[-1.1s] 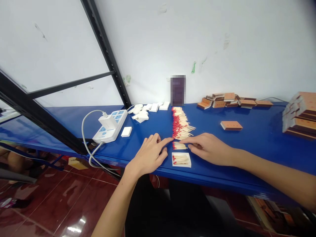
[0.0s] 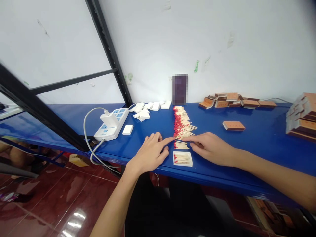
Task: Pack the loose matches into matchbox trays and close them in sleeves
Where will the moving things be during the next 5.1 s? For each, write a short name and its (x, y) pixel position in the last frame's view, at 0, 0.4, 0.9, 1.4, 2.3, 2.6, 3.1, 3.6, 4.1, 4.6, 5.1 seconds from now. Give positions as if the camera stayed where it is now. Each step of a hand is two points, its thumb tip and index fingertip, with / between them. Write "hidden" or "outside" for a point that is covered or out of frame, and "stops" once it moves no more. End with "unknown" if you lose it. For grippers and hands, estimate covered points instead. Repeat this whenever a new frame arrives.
left hand: (168, 147)/(176, 139) (168, 147)/(176, 141) (168, 147)/(177, 141) (169, 147)/(177, 141) (169, 147)/(177, 141) (169, 147)/(177, 141) (168, 147)/(177, 141) (168, 148)/(177, 141) (168, 148)/(177, 142) (169, 147)/(176, 142) (182, 145)/(177, 146)
right hand: (191, 144)/(181, 141) (191, 144)/(181, 143) (191, 144)/(181, 143) (192, 149)/(179, 151) (191, 148)/(179, 148) (191, 147)/(179, 147) (190, 147)/(178, 145) (189, 146)/(178, 145) (186, 149)/(179, 144) (183, 147)/(180, 147) (184, 145)/(181, 149)

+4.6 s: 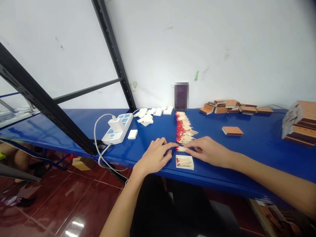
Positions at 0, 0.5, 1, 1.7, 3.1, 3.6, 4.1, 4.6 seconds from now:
white matchbox tray: (185, 162) (185, 162) (185, 162) (185, 162) (185, 162) (186, 155) (190, 158) (189, 162)
small bunch of red-tipped matches: (182, 149) (184, 149) (183, 148) (185, 147) (185, 159) hidden hidden hidden
left hand: (172, 151)/(179, 147) (185, 149)/(180, 150) (183, 149)/(179, 149) (186, 148)/(179, 149) (183, 154)/(179, 156) (176, 146)/(176, 148) (180, 150)/(180, 152) (170, 140)/(172, 144)
right hand: (186, 151)/(183, 151) (186, 150)/(184, 153) (187, 150)/(187, 153) (188, 148)/(190, 151) (195, 142)/(196, 146) (189, 163)/(186, 157) (193, 165)/(188, 158) (196, 148)/(192, 148)

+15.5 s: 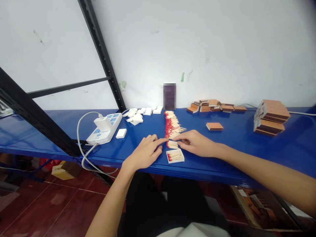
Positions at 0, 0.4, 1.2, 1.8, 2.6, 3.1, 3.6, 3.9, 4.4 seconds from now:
small bunch of red-tipped matches: (173, 144) (172, 145) (172, 144) (173, 144) (173, 143) (174, 153) stops
left hand: (163, 146)/(170, 140) (163, 146)/(170, 141) (161, 147)/(166, 145) (166, 147)/(166, 147) (169, 148)/(167, 149) (173, 158)/(170, 154) (176, 166)/(171, 155) stops
right hand: (178, 143)/(172, 144) (173, 148)/(173, 146) (178, 145)/(181, 146) (179, 144)/(184, 143) (176, 146)/(181, 148) (177, 157)/(183, 159) (180, 154)/(178, 153) (179, 154)/(180, 157) (174, 157)/(179, 157)

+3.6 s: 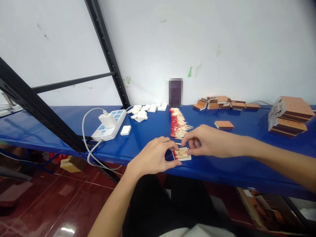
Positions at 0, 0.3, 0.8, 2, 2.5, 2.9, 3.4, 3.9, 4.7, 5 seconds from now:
left hand: (183, 165)/(178, 153) (182, 165)/(178, 152) (183, 165)/(179, 152) (182, 167)/(172, 153) (183, 165)/(173, 151) (181, 161)/(173, 146) (173, 140)/(175, 135) (173, 141)/(176, 140) (179, 161)/(179, 150) (179, 162)/(179, 150)
right hand: (187, 154)/(184, 152) (187, 153)/(187, 157) (181, 156)/(187, 156) (188, 147)/(189, 147) (189, 147)/(193, 149) (181, 152)/(186, 150) (185, 158)/(183, 153) (182, 160)/(184, 155) (183, 155)/(187, 157) (184, 154)/(188, 158)

